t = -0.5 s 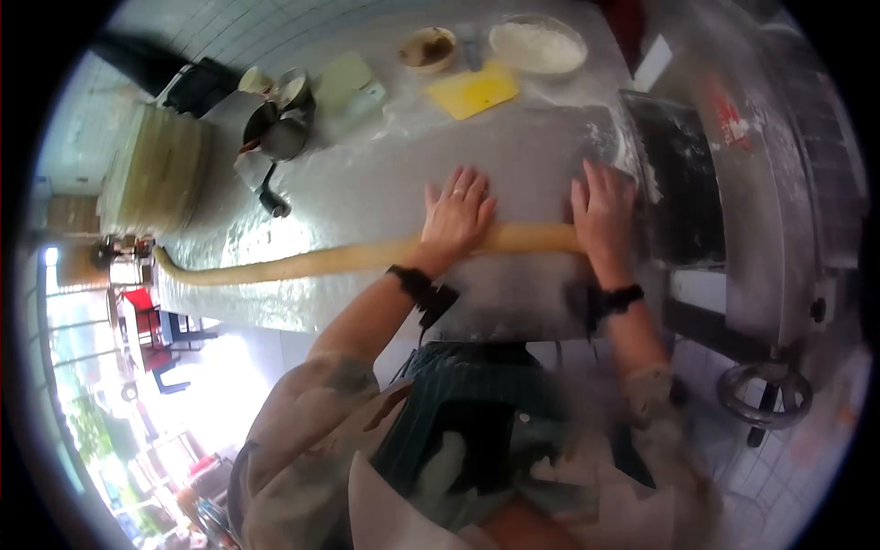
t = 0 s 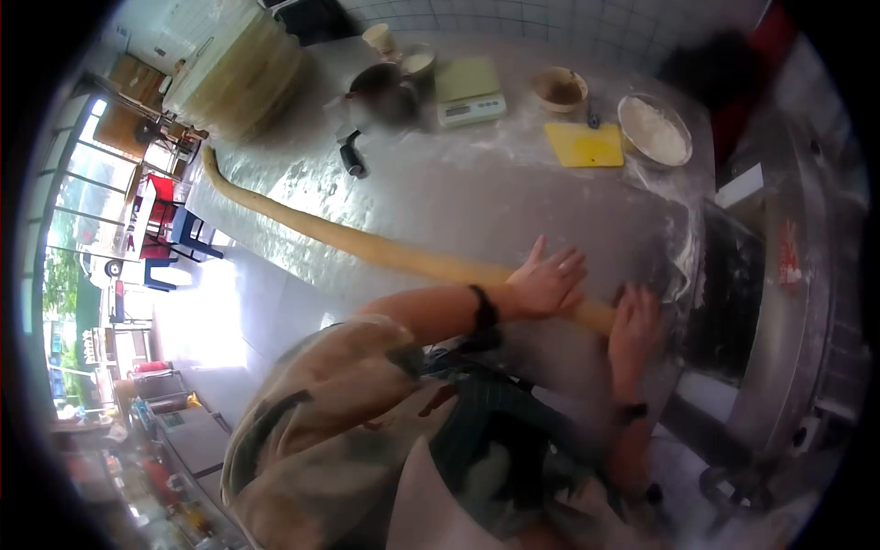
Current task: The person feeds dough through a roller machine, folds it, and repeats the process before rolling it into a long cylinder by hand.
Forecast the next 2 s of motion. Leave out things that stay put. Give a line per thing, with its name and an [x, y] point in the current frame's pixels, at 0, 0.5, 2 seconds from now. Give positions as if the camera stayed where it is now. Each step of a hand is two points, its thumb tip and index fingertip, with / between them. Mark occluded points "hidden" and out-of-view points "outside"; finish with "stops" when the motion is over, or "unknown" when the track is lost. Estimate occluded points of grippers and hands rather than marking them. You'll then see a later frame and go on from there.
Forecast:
long dough cylinder: [399, 256] [358, 230] [427, 253]
left hand: [572, 297]/[580, 270] [417, 186]/[412, 167] [561, 326]/[569, 313]
right hand: [612, 308]/[626, 286] [602, 333]/[606, 298] [624, 365]/[636, 354]

